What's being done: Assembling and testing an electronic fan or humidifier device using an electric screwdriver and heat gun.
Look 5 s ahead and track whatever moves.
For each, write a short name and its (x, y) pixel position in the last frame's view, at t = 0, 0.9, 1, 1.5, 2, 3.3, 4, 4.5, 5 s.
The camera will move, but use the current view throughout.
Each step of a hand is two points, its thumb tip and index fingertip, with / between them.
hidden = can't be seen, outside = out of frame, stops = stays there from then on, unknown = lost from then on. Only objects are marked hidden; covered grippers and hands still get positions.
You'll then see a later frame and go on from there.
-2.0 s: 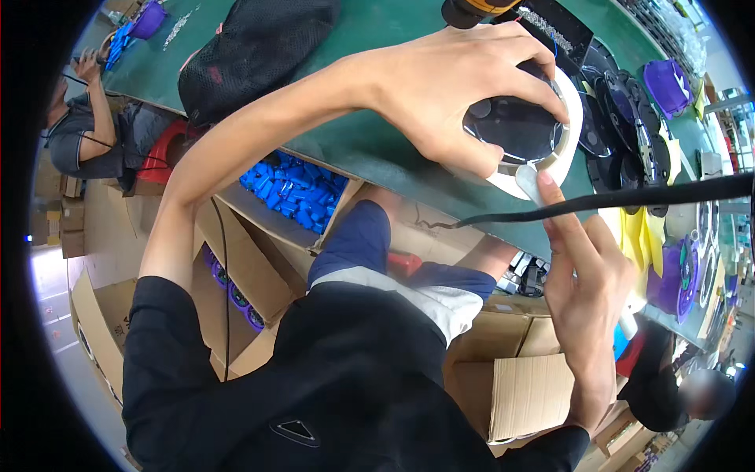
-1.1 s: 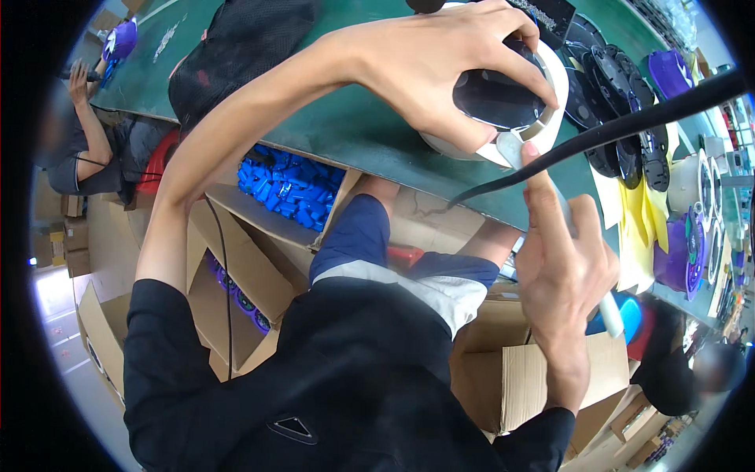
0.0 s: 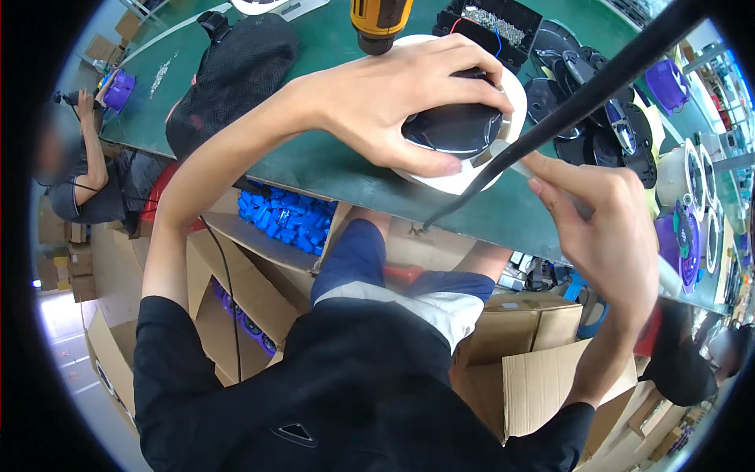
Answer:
white device housing: (455, 118) (438, 114) (438, 114) (440, 112) (443, 113) (444, 119) (447, 126) stops
white plastic pry tool: (584, 206) (563, 209) (561, 209) (583, 209) (574, 195) (583, 142) (580, 189) (609, 185) (571, 202)
left hand: (433, 167)/(506, 111) (450, 169)/(494, 125) (456, 162)/(493, 125) (462, 158)/(495, 124) (462, 150)/(480, 87) (445, 164)/(472, 100) (485, 125)/(508, 109) (480, 119)/(510, 118) (495, 122)/(513, 119)
right hand: (549, 183)/(539, 155) (529, 187)/(529, 156) (527, 186)/(526, 155) (537, 177)/(533, 146) (526, 169)/(525, 133) (537, 139)/(522, 114) (532, 178)/(517, 145) (549, 173)/(538, 144) (537, 186)/(532, 149)

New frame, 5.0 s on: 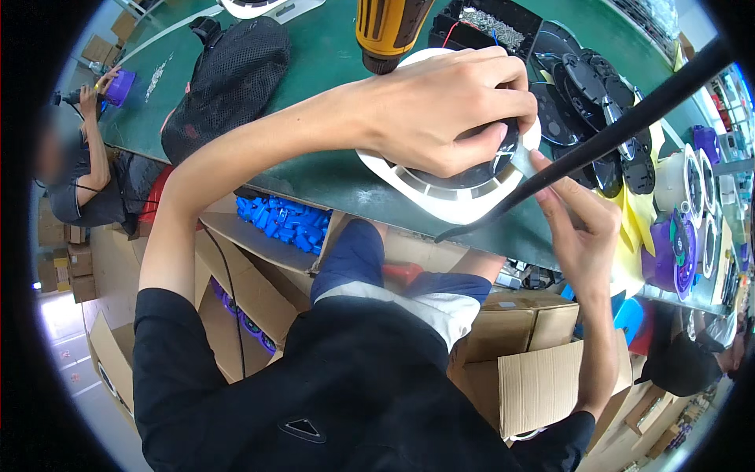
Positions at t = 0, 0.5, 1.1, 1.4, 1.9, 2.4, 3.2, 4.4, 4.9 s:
white device housing: (451, 137) (460, 139) (465, 131) (459, 131) (461, 124) (474, 134) (482, 139) (517, 118) (511, 129)
round black cover panel: (462, 137) (458, 134) (473, 121) (472, 119) (478, 110) (485, 126) (501, 127) (523, 95) (509, 102)
white plastic pry tool: (569, 212) (590, 240) (560, 243) (544, 244) (569, 222) (577, 241) (573, 231) (563, 208) (597, 205)
left hand: (495, 132)/(513, 129) (485, 125)/(508, 119) (508, 106)/(519, 92) (509, 91)/(514, 87) (498, 75)/(514, 65) (451, 192)/(522, 134) (479, 175)/(535, 115) (509, 144)/(525, 58) (488, 152)/(545, 86)
right hand: (535, 195)/(532, 158) (550, 205)/(545, 172) (515, 216)/(509, 182) (503, 208)/(508, 166) (526, 193)/(524, 166) (536, 213)/(535, 171) (536, 208)/(553, 179) (539, 179)/(550, 168) (573, 178)/(579, 171)

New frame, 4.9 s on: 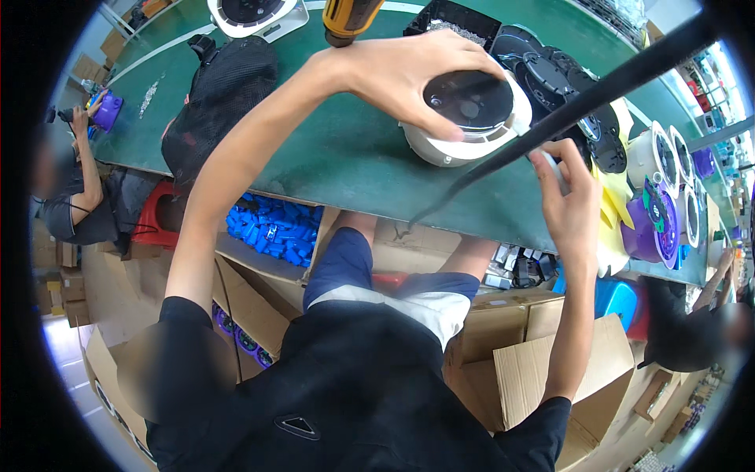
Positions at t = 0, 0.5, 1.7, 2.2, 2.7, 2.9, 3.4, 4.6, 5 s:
white device housing: (465, 113) (426, 97) (437, 98) (440, 118) stops
round black cover panel: (468, 97) (431, 78) (447, 80) (464, 81) (509, 33) (552, 85) (545, 79) hidden hidden
white plastic pry tool: (562, 179) (537, 163) (527, 152) (527, 167) (530, 170) (530, 170) (530, 170) hidden hidden
yellow electric screwdriver: (350, 17) (350, 17) (350, 17) (350, 17) (350, 17) (350, 17) (350, 17) (594, 64) (578, 69)
left hand: (453, 141)/(498, 78) (429, 73)/(438, 36) (443, 80)/(473, 59) (471, 118)/(477, 47) outside/(535, 19) (531, 30)/(527, 51) (371, 203)/(397, 188) (423, 186)/(414, 120) (424, 186)/(413, 118)
right hand: (535, 157)/(540, 151) (501, 145)/(509, 136) (495, 134)/(504, 129) (499, 148)/(508, 132) (567, 103)/(570, 72) (595, 82)/(569, 83) (547, 117)/(571, 69) outside unknown

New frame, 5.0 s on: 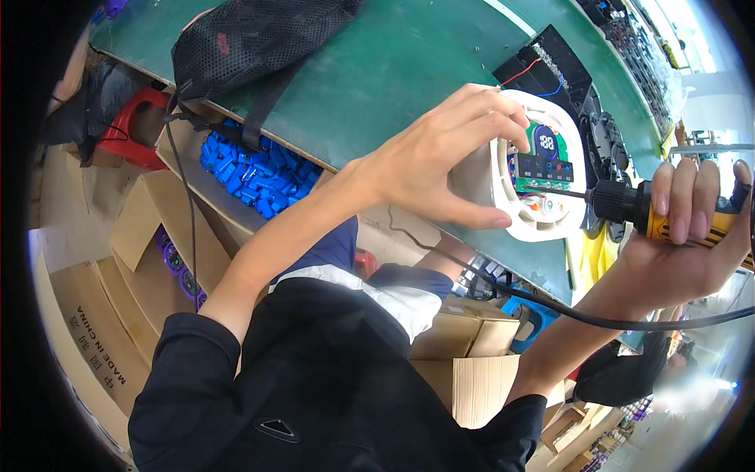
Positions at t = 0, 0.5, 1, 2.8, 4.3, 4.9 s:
yellow electric screwdriver: (684, 215) (683, 173) (694, 164) (708, 187) (705, 164) (707, 152)
left hand: (492, 213)/(522, 149) (488, 211)/(521, 149) (497, 177)/(514, 159) (473, 59)/(472, 53) (474, 57)/(475, 54) (467, 62)/(467, 60)

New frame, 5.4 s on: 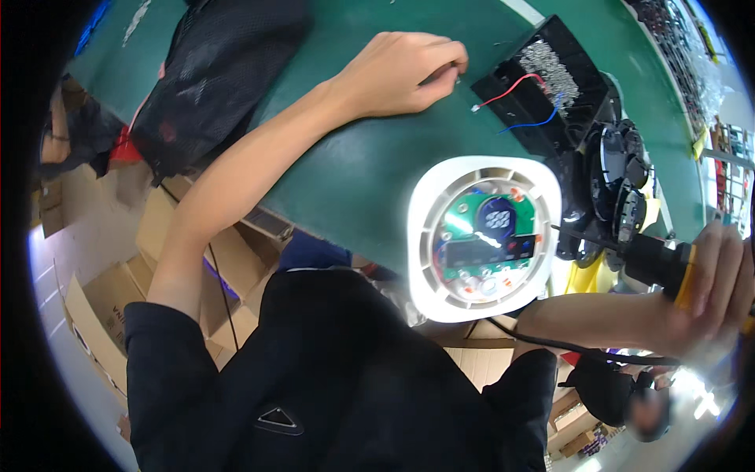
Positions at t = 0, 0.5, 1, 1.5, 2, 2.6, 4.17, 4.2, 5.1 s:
yellow electric screwdriver: (705, 287) (692, 251) (679, 236) (673, 227) (673, 221) (705, 265) (730, 255) (725, 256) (682, 136)
green display circuit board: (487, 234) (487, 234) (487, 234) (487, 234) (487, 234) (487, 234) (508, 238) (506, 232) (570, 175)
left hand: (450, 74)/(455, 68) (444, 76)/(453, 70) (446, 75)/(452, 69) (448, 77)/(454, 71) (452, 75)/(456, 71) (513, 198)/(516, 185) (461, 253)/(529, 198) (459, 247)/(524, 192) (525, 223)/(561, 91)

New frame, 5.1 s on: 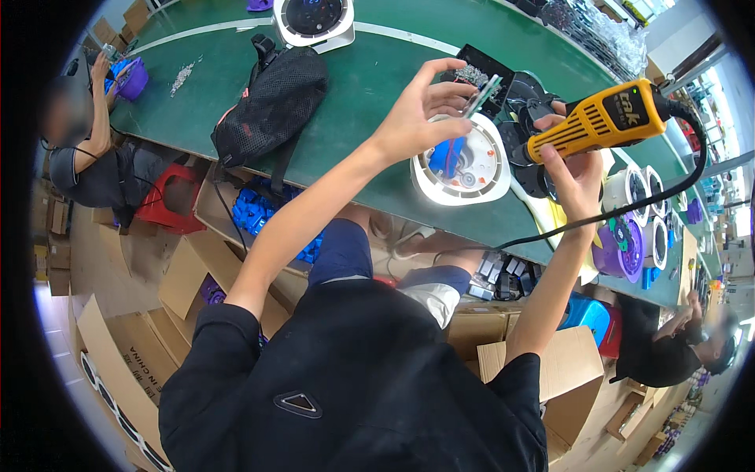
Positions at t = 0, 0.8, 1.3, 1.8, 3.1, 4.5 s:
green display circuit board: (481, 98) (498, 132) (502, 140) (487, 138) (496, 125) (480, 135)
left hand: (471, 132)/(465, 69) (497, 164)/(490, 104) (464, 145)/(477, 128) (463, 144)/(471, 131) (470, 139)/(464, 135) (314, 224)/(317, 228)
right hand: (537, 142)/(555, 106) (505, 128)/(511, 115) (515, 135)/(513, 129) (468, 156)/(496, 102) (488, 144)/(502, 101) (479, 178)/(481, 151)

